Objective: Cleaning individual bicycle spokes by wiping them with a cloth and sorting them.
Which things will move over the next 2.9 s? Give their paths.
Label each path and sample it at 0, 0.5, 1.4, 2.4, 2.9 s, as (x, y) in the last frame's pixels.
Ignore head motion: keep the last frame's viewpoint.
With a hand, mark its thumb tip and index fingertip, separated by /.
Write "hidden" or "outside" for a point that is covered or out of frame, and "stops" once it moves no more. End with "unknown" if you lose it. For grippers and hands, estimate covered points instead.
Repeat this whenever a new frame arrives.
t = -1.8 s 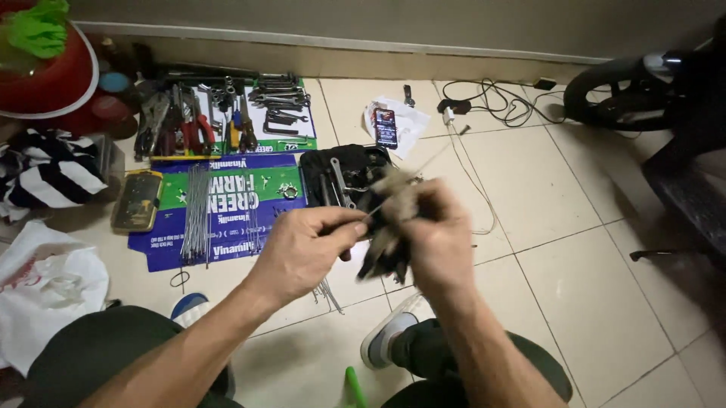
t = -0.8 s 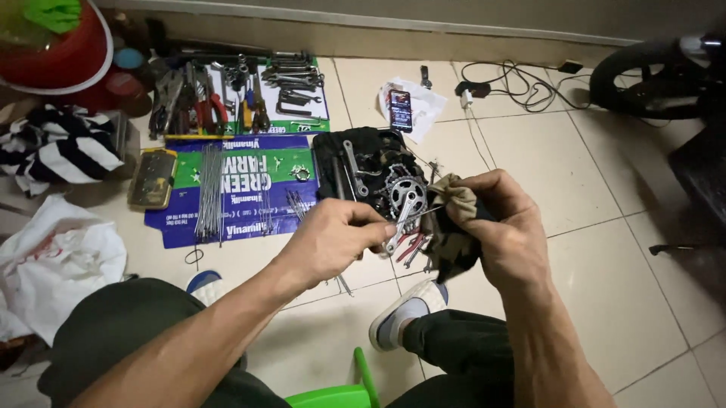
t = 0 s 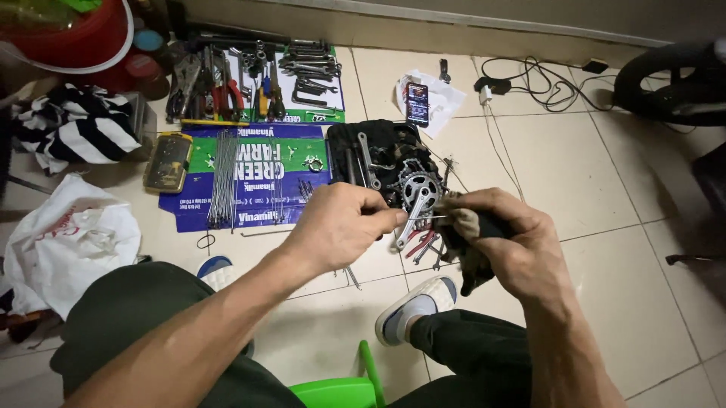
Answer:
thin metal bicycle spoke: (363, 223) (364, 222) (374, 208) (370, 206) (381, 229)
left hand: (400, 217)/(394, 226) (402, 221)/(392, 229) (391, 204)/(390, 212) (397, 208)/(394, 210) (412, 227)/(397, 233)
right hand: (444, 209)/(441, 195) (446, 224)/(443, 210) (443, 216)/(440, 210) (437, 216)/(451, 196) (465, 220)/(466, 213)

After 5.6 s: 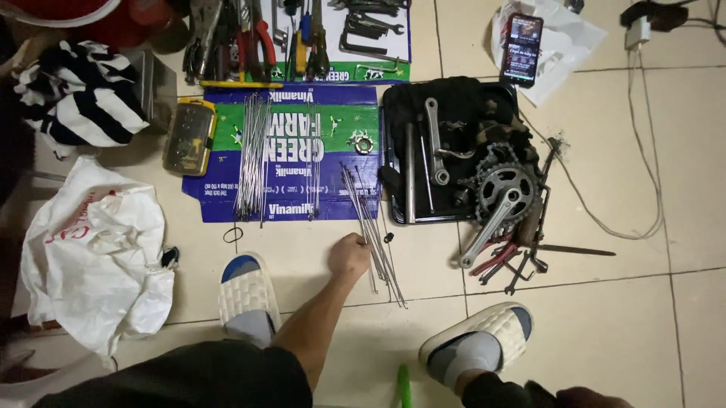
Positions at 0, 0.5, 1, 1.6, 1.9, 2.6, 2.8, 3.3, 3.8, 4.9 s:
tan and black striped cloth: hidden (627, 407) outside outside outside outside outside outside outside outside
thin metal bicycle spoke: (365, 240) (372, 233) (717, 229) (589, 209) (533, 192) (688, 198) outside outside outside outside
left hand: (369, 245)/(365, 244) (381, 230)/(383, 228) (525, 339)/(530, 288) outside/(519, 330) outside/(489, 306) outside/(548, 358) outside/(509, 318) outside/(544, 378) outside outside

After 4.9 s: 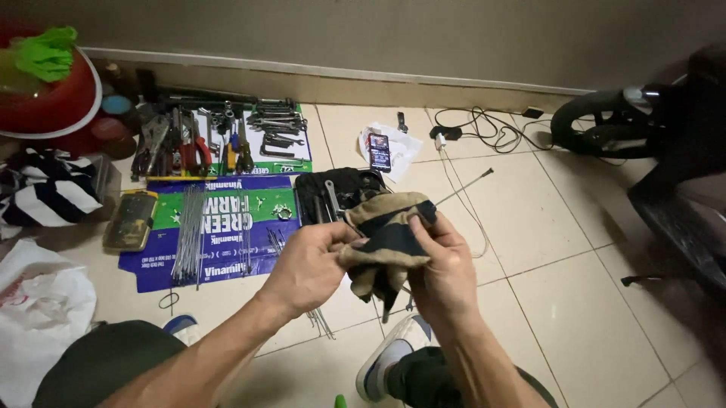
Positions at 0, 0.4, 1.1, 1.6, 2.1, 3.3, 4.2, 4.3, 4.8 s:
tan and black striped cloth: (386, 240) (401, 233) (411, 227) (436, 215) (435, 214) (296, 309) (254, 338) (271, 311) (341, 238)
thin metal bicycle spoke: (422, 211) (423, 214) (421, 215) (421, 217) (418, 218) (307, 204) (207, 185) (209, 178) (213, 151)
left hand: (369, 249)/(372, 253) (369, 253)/(369, 262) (369, 251)/(371, 263) (376, 248)/(369, 257) (369, 248)/(364, 255) (309, 197)/(306, 196) (194, 147)/(208, 134) (188, 140)/(199, 131) (240, 167)/(253, 157)
right hand: (417, 219)/(412, 211) (434, 214)/(429, 204) (449, 208)/(443, 194) (442, 207)/(435, 191) (461, 207)/(451, 195) (295, 284)/(293, 287) (250, 323)/(247, 311) (259, 302)/(260, 295) (360, 222)/(357, 216)

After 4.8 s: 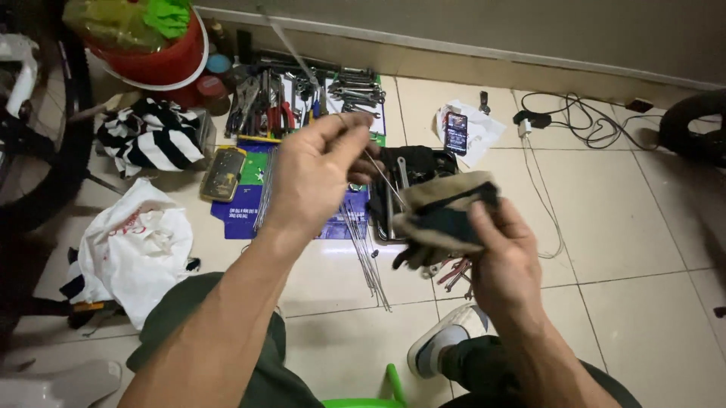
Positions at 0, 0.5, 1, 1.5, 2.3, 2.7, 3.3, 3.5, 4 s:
tan and black striped cloth: (442, 218) (415, 232) (428, 227) (426, 277) (542, 206) (498, 254) (510, 287) (512, 287) (506, 293)
thin metal bicycle spoke: (340, 116) (335, 102) (328, 96) (377, 105) (474, 207) (413, 224) (409, 228) (410, 240) (399, 248)
left hand: (364, 134)/(375, 125) (352, 115)/(364, 112) (345, 98)/(352, 92) (393, 123)/(400, 114) (433, 223)/(443, 215) (433, 220)/(426, 226) (447, 230)/(433, 236) (437, 243)/(424, 250) (405, 247)/(412, 244)
right hand: (467, 204)/(461, 197) (427, 236)/(438, 218) (434, 226)/(439, 205) (417, 231)/(410, 219) (569, 189)/(570, 164) (504, 235)/(499, 218) (507, 243)/(505, 240) (501, 263)/(503, 251) (494, 264)/(486, 261)

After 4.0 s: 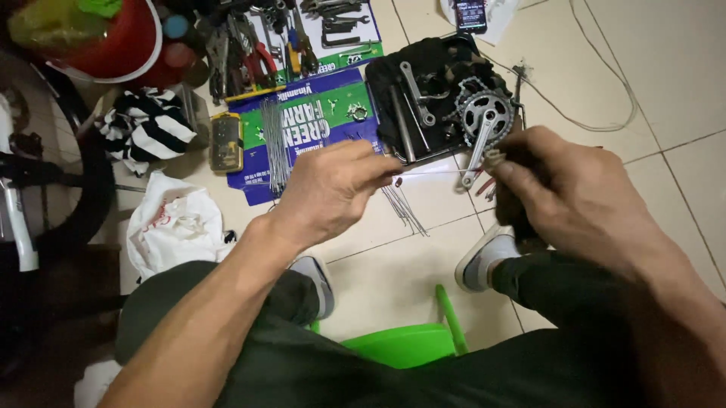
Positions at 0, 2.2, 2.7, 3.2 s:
tan and black striped cloth: (520, 198) hidden hidden (543, 148)
thin metal bicycle spoke: hidden (386, 190) (387, 195) (390, 107)
left hand: (387, 174)/(395, 167) (390, 187)/(384, 197) (382, 188)/(382, 194) (387, 124)/(393, 117)

